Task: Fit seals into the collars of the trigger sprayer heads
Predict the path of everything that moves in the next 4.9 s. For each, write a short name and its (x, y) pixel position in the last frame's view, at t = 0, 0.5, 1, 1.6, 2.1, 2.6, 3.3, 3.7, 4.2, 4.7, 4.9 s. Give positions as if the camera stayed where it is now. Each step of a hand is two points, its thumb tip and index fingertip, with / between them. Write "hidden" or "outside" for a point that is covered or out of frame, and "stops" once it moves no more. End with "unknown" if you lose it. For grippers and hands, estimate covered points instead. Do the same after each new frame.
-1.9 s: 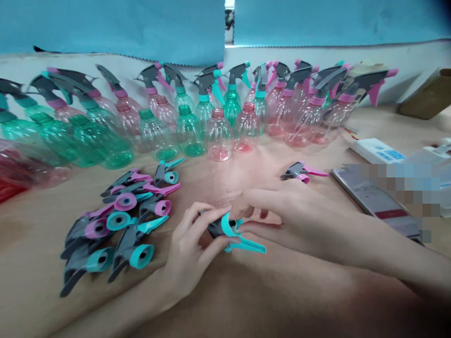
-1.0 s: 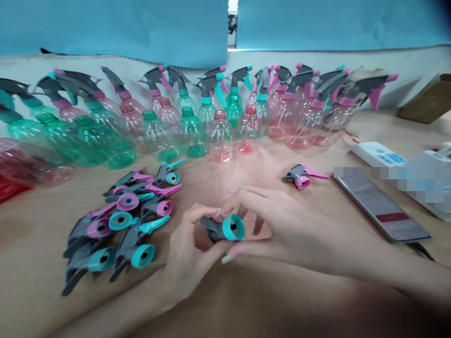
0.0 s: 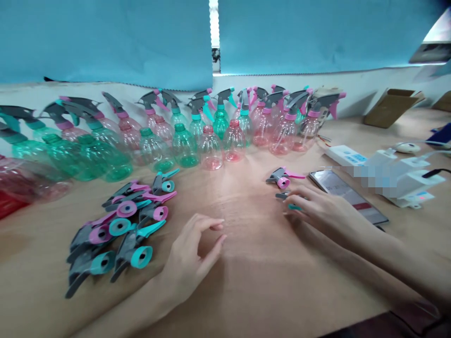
teal and grey trigger sprayer head: (289, 200) (280, 206) (287, 204) (291, 195) stops
pink and grey trigger sprayer head: (127, 207) hidden hidden (191, 234) (203, 237) (206, 228) (201, 227) (202, 226) (199, 225) (202, 220) (200, 219)
left hand: (217, 236)/(221, 227) (144, 218)/(155, 210) (161, 218)/(169, 210) (190, 245)/(200, 232) (206, 246)/(212, 241) (207, 242)/(217, 236) (204, 241)/(212, 242) (203, 240)/(210, 241) (202, 238)/(210, 238) (201, 234)/(211, 231) (201, 233)/(210, 230)
right hand: (289, 211)/(287, 210) (262, 209)/(261, 201) (281, 210)/(283, 205) (268, 219)/(273, 209) (213, 235)/(215, 240) unknown

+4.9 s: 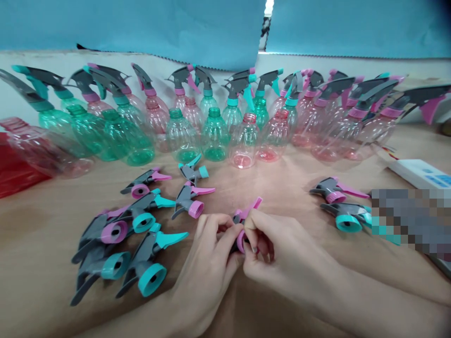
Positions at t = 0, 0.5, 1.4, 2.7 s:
pink and grey trigger sprayer head: (242, 234) (243, 238) (246, 239) (250, 246)
left hand: (233, 246)/(245, 244) (236, 249)/(248, 245) (240, 251)/(249, 242) (245, 255)/(254, 249)
right hand: (262, 261)/(260, 254) (266, 261)/(259, 255) (248, 251)/(263, 248) (263, 254)/(268, 258)

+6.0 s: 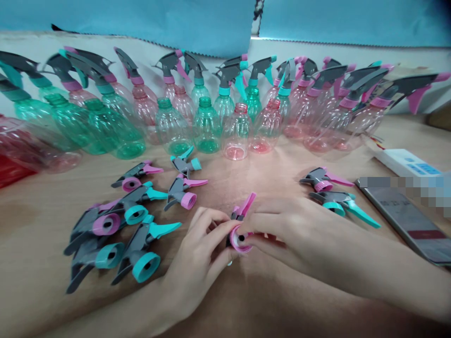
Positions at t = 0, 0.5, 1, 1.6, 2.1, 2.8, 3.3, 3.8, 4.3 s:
pink and grey trigger sprayer head: (240, 234) (240, 235) (242, 239) (269, 283) (294, 248) (321, 239) (330, 218) (314, 204) (314, 204)
pink and grey trigger sprayer head: (181, 192) (181, 192) (181, 192) (181, 192) (181, 192) (181, 192) (181, 192) (183, 196) (214, 236)
left hand: (230, 241)/(243, 234) (230, 241)/(242, 237) (239, 246)/(244, 238) (265, 306)/(266, 260) (290, 279)/(305, 261) (263, 252)/(281, 250) (223, 242)/(233, 238) (187, 207)/(194, 198) (218, 247)/(219, 233)
right hand: (259, 239)/(256, 253) (256, 242)/(253, 250) (258, 255)/(258, 245) (296, 304)/(286, 296) (318, 283)/(310, 275) (339, 261)/(331, 261) (343, 240)/(326, 231) (295, 242)/(292, 239) (297, 256)/(311, 254)

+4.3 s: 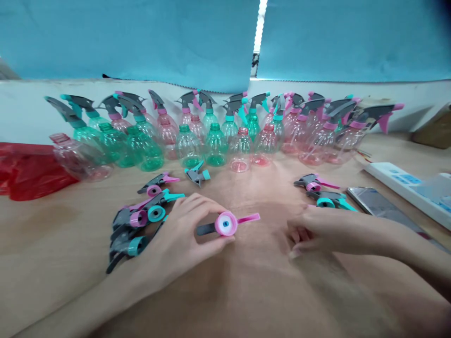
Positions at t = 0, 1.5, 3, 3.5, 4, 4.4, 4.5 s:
pink and grey trigger sprayer head: (224, 224) (223, 231) (229, 237) (226, 232) stops
left hand: (227, 234)/(228, 223) (236, 242)/(233, 226) (238, 246)/(235, 240) (238, 245)/(232, 230) (239, 241)/(233, 225) (238, 242)/(234, 231) (238, 242)/(233, 229)
right hand: (294, 250)/(307, 249) (239, 228)/(230, 246) (243, 252)/(240, 249) (245, 239)/(241, 236) (242, 230)/(240, 245) (240, 237)/(238, 241) (242, 228)/(245, 233)

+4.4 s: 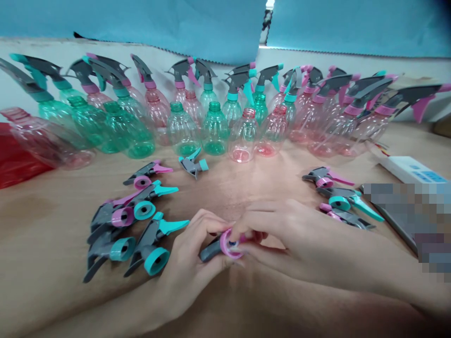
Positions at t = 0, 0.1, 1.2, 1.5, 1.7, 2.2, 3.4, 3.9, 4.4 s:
pink and grey trigger sprayer head: (225, 244) (225, 241) (225, 241) (231, 241) (232, 243) (232, 253) (238, 260) (242, 260) (242, 258)
left hand: (240, 252)/(235, 239) (240, 252)/(234, 236) (236, 256)/(238, 229) (241, 252)/(245, 236) (241, 253)/(247, 235) (239, 256)/(237, 257) (246, 263)/(245, 264) (251, 269)/(245, 272) (248, 272)/(254, 257)
right hand: (244, 251)/(241, 255) (247, 241)/(250, 245) (250, 258)/(244, 282) unknown

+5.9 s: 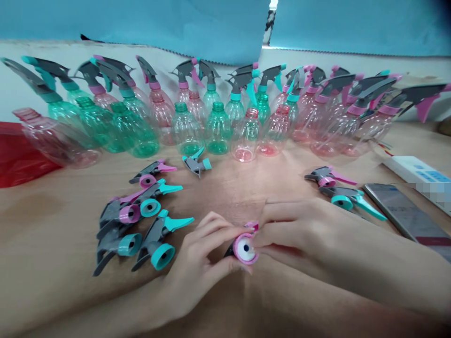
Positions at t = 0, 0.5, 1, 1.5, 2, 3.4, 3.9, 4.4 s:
pink and grey trigger sprayer head: (244, 246) (242, 243) (243, 239) (249, 240) (303, 209) (287, 191) (311, 194) (311, 194)
teal and grey trigger sprayer head: (197, 164) (197, 164) (197, 164) (197, 164) (197, 164) (199, 161) (242, 219) (242, 222)
left hand: (254, 262)/(256, 236) (245, 255)/(254, 233) (247, 253)/(258, 228) (250, 252)/(260, 231) (303, 216)/(303, 222) (212, 170)/(210, 161) (242, 235)/(250, 218) (249, 239)/(252, 220)
right hand: (268, 245)/(260, 260) (257, 252)/(255, 261) (260, 247)/(259, 261) (287, 235)/(283, 243) (328, 164)/(316, 169) (291, 203)/(293, 207) (289, 199)/(289, 208) unknown

